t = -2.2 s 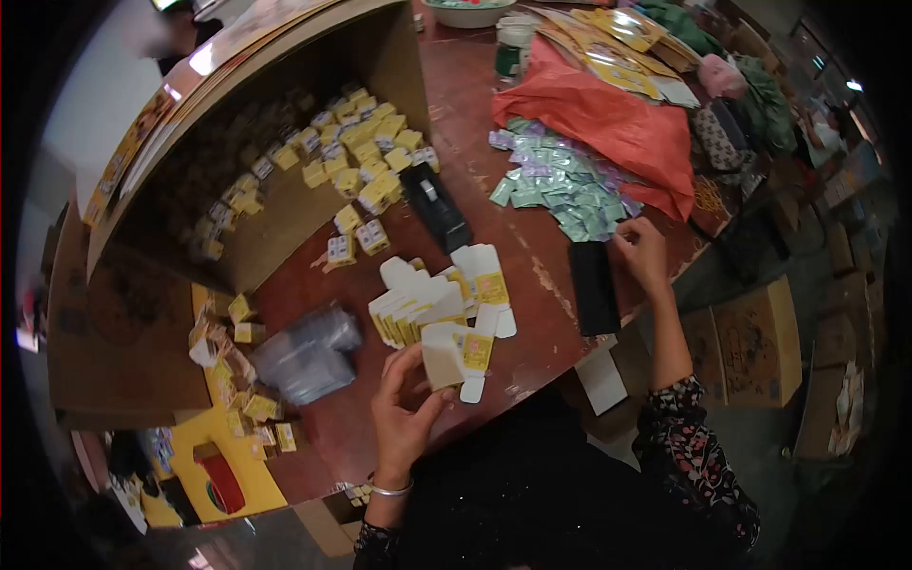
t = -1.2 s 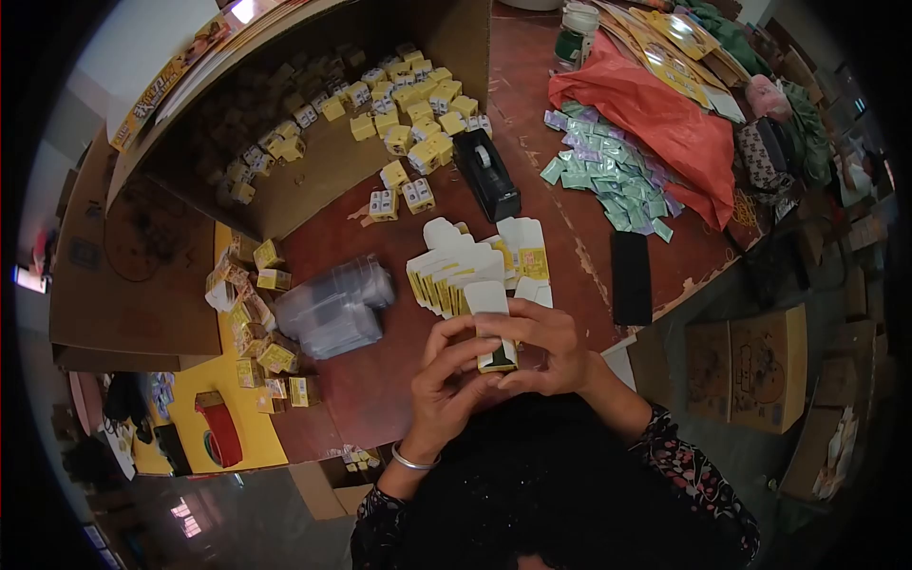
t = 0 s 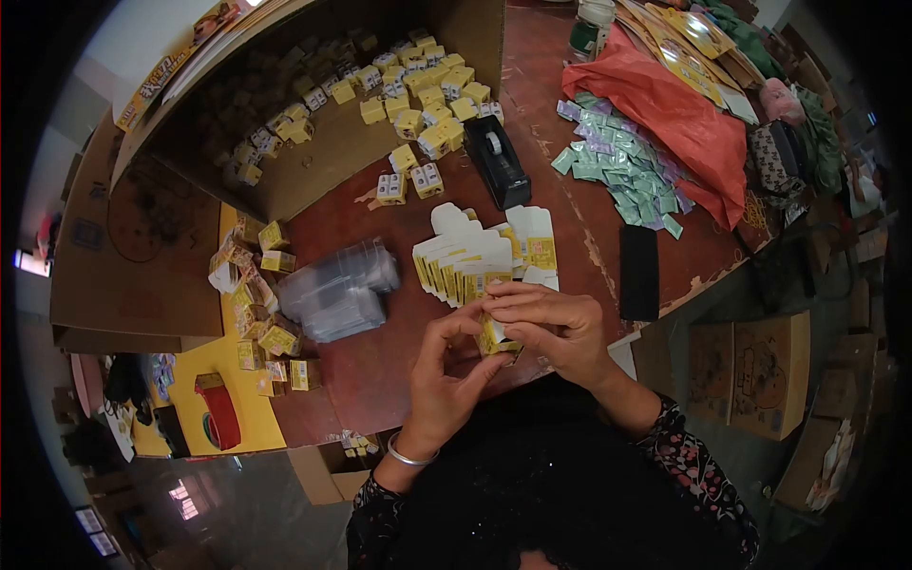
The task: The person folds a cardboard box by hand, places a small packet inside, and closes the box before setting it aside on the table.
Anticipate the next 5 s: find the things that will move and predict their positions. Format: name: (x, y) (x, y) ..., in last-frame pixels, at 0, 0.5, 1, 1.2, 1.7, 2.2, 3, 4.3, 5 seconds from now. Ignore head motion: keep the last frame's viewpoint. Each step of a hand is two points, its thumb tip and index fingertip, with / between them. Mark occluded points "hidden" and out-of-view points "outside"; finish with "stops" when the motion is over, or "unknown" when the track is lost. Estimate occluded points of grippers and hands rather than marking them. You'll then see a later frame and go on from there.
small yellow and white cardboard box: (499, 336) (497, 340) (499, 323) (493, 322) (213, 252) (219, 260) hidden hidden hidden
small yellow and white cardboard box: (510, 311) (510, 311) (510, 311) (510, 311) (510, 311) (510, 311) (508, 309) (514, 355) (516, 366)
pile of green and purple packets: (621, 164) (621, 164) (621, 164) (621, 164) (602, 161) (596, 171) (602, 179) stops
left hand: (504, 355)/(476, 328) (498, 355)/(494, 332) (495, 346)/(493, 337) (486, 345)/(485, 337) (224, 285)/(221, 275) (248, 280)/(251, 270) (502, 328)/(490, 304) (521, 388)/(508, 331) (517, 395)/(519, 368)
right hand: (506, 337)/(494, 315) (502, 354)/(490, 324) (508, 344)/(499, 328) (523, 316)/(513, 299) (604, 136)/(619, 121) (566, 178)/(566, 148) (525, 312)/(526, 288) (539, 389)/(531, 369) (523, 378)/(502, 337)

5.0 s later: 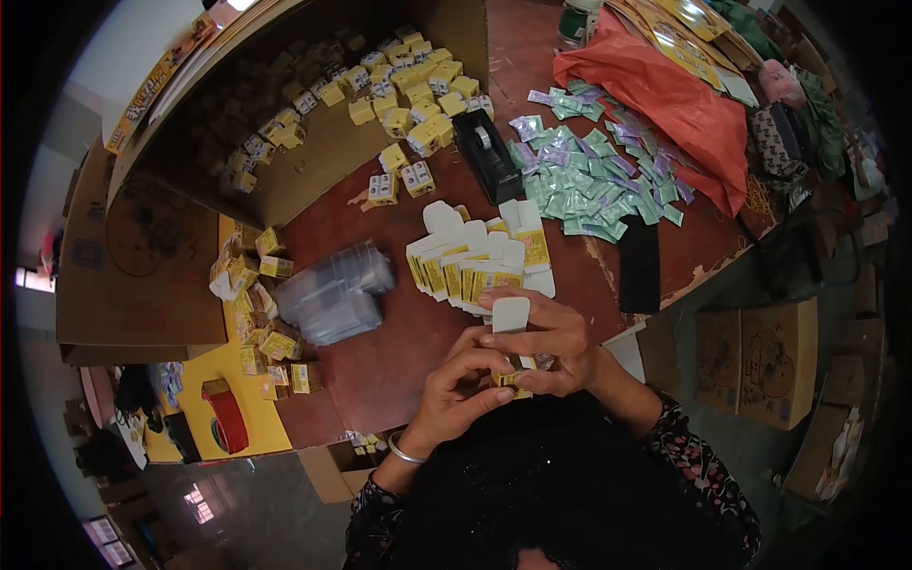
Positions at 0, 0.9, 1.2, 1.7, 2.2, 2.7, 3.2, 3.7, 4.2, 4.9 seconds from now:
small yellow and white cardboard box: (512, 365) (495, 358) (499, 358) (498, 362) (494, 348) (476, 320) (477, 334) (480, 324) (485, 335) (517, 355)
left hand: (509, 395)/(509, 369) (501, 375)/(473, 330) (502, 376)/(477, 324) (499, 374)/(477, 334) (516, 369)/(484, 298) (488, 342)/(455, 287) (492, 361)/(458, 293) (492, 350)/(460, 301) (500, 361)/(463, 309) (512, 386)/(513, 366)
right hand: (513, 379)/(491, 338) (502, 354)/(483, 332) (506, 345)/(491, 331) (505, 357)/(491, 335) (519, 361)/(491, 320) (530, 305)/(535, 282) (556, 212)/(557, 193) (547, 252)/(539, 240) (511, 352)/(489, 329) (509, 395)/(490, 330)

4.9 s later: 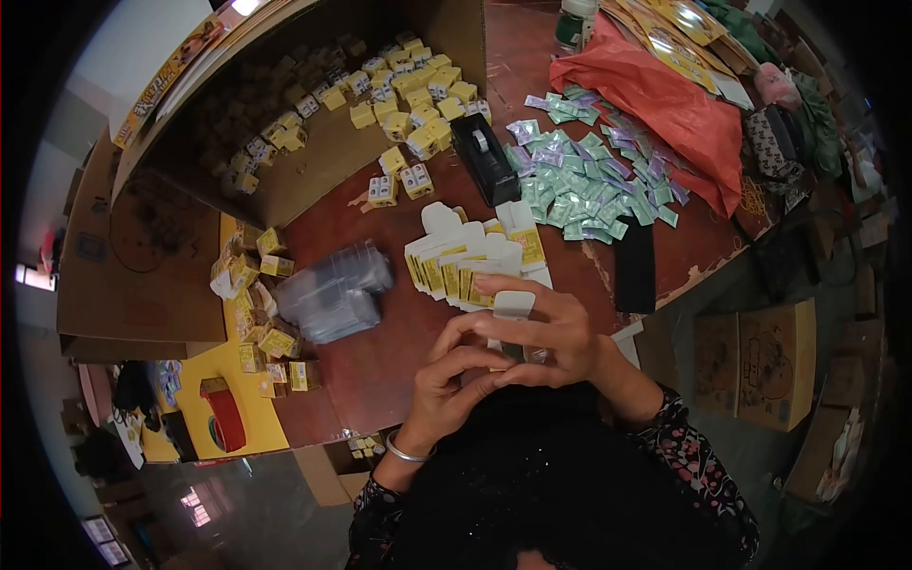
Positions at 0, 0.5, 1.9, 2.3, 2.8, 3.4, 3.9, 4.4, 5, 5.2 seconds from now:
small yellow and white cardboard box: (512, 349) (507, 350) (499, 346) (494, 346) (497, 349) (484, 343) (239, 281) hidden hidden hidden
small yellow and white cardboard box: (503, 287) (503, 287) (503, 287) (503, 287) (503, 287) (503, 287) (503, 287) (499, 290) (492, 301) (491, 319)
left hand: (507, 380)/(507, 359) (507, 383)/(508, 360) (495, 362)/(470, 333) (498, 362)/(473, 325) (494, 358)/(484, 331) (489, 357)/(484, 347) (250, 293)/(231, 273) (472, 321)/(465, 296) (482, 317)/(470, 294) (486, 344)/(479, 324)
right hand: (503, 387)/(485, 321) (510, 374)/(496, 316) (501, 364)/(487, 337) (499, 340)/(488, 321) (500, 356)/(486, 326) (501, 355)/(485, 335) (577, 232)/(575, 223) (510, 290)/(515, 246) (508, 299)/(511, 280) (510, 319)/(513, 308)

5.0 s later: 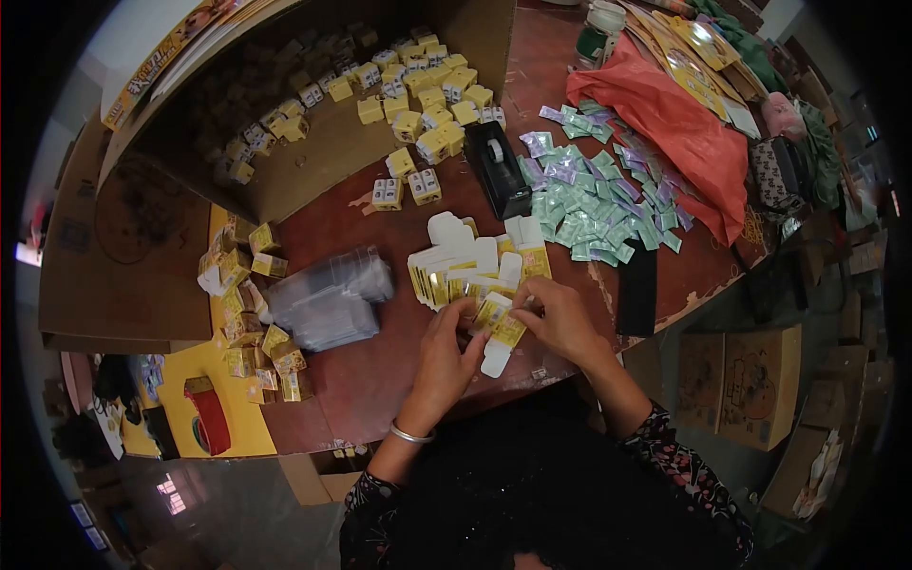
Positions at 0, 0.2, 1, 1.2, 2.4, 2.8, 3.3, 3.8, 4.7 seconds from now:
small yellow and white cardboard box: (500, 321) (503, 343) (508, 376) (508, 372) (499, 377) (497, 378) (486, 370) (497, 319) (477, 338)
left hand: (487, 336)/(476, 311) (496, 367)/(488, 346) (503, 403)/(496, 355) (502, 405)/(495, 355) (497, 393)/(464, 362) (500, 393)/(470, 357) (492, 385)/(460, 348) (495, 367)/(454, 306) (486, 366)/(462, 317)
right hand: (513, 317)/(518, 299) (520, 342)/(525, 332) (515, 395)/(500, 333) (509, 397)/(496, 329) (501, 388)/(477, 360) (504, 371)/(478, 351) (501, 375)/(472, 351) (510, 354)/(530, 336) (572, 250)/(583, 238)

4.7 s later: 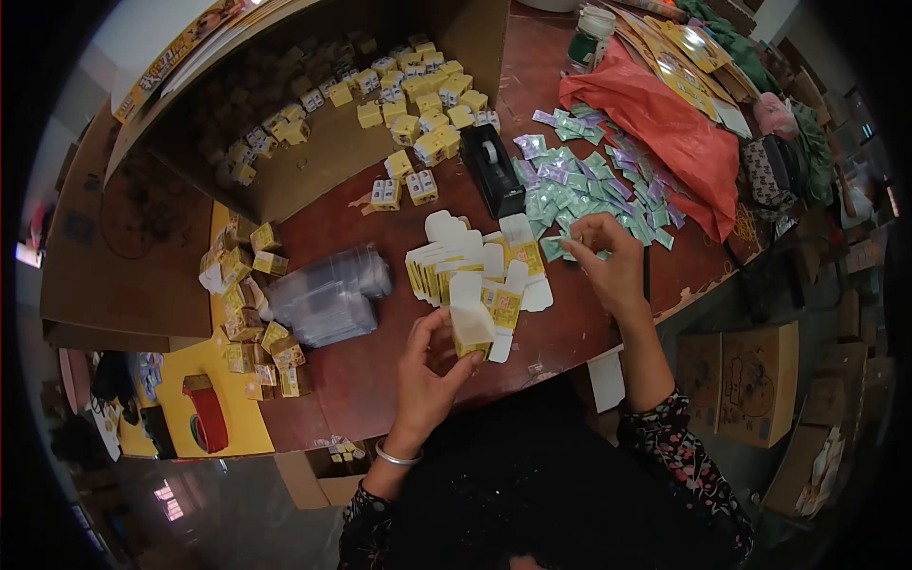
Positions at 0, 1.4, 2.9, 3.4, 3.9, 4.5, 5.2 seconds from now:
small yellow and white cardboard box: (473, 328) (485, 363) (472, 353) (452, 342) hidden hidden hidden
small yellow and white cardboard box: (503, 306) (503, 306) (503, 306) (501, 305) (499, 304) (502, 359) (506, 368)
left hand: (481, 356)/(458, 308) (490, 378)/(470, 355) (484, 360)/(443, 337) (461, 346)/(434, 319) (342, 282)/(308, 252) (496, 397)/(489, 370) (505, 402)/(500, 363)
right hand: (564, 244)/(574, 232) (491, 370)/(468, 343) (486, 360)/(459, 333) (479, 343)/(450, 318) (509, 310)/(512, 272) (521, 352)/(519, 342) (511, 388)/(487, 337)

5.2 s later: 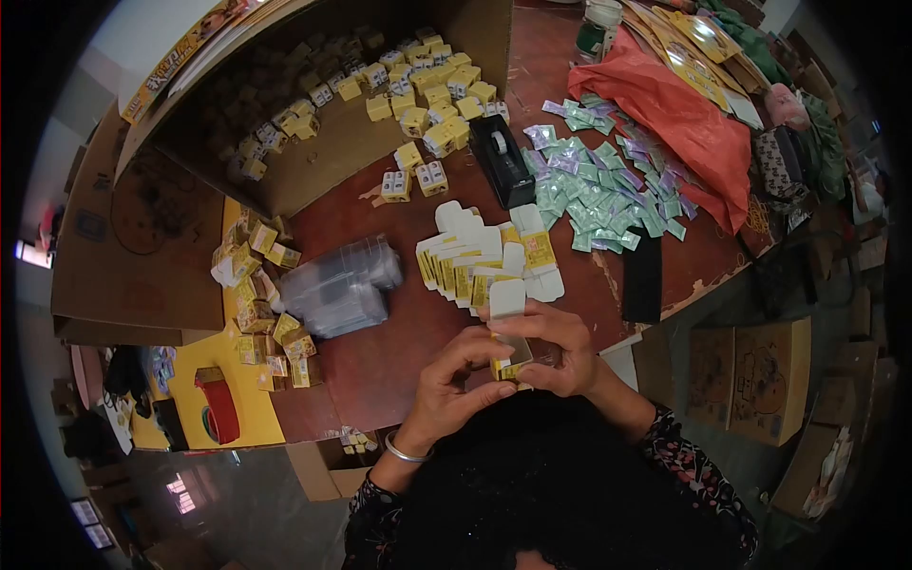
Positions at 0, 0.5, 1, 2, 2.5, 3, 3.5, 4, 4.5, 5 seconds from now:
small yellow and white cardboard box: (510, 356) (503, 361) (502, 357) (491, 338) (515, 305) (487, 317) (485, 323) (490, 325) (487, 330) (509, 351)
small green packet: hidden hidden hidden hidden hidden (577, 210) (576, 238) (529, 297) (486, 324) hidden
left hand: (512, 393)/(508, 353) (503, 380)/(474, 352) (500, 374)/(470, 351) (495, 364)/(489, 340) (490, 352)/(436, 284) (493, 348)/(473, 299) (492, 351)/(473, 300) (495, 355)/(471, 304) (493, 358)/(463, 309) (505, 379)/(509, 354)
right hand: (518, 379)/(494, 326) (519, 360)/(488, 339) (507, 368)/(488, 339) (505, 354)/(489, 329) (526, 333)/(536, 294) (580, 220)/(588, 211) (582, 244)/(577, 226) (532, 297)/(538, 281) (514, 322)/(506, 299) (500, 383)/(477, 329)

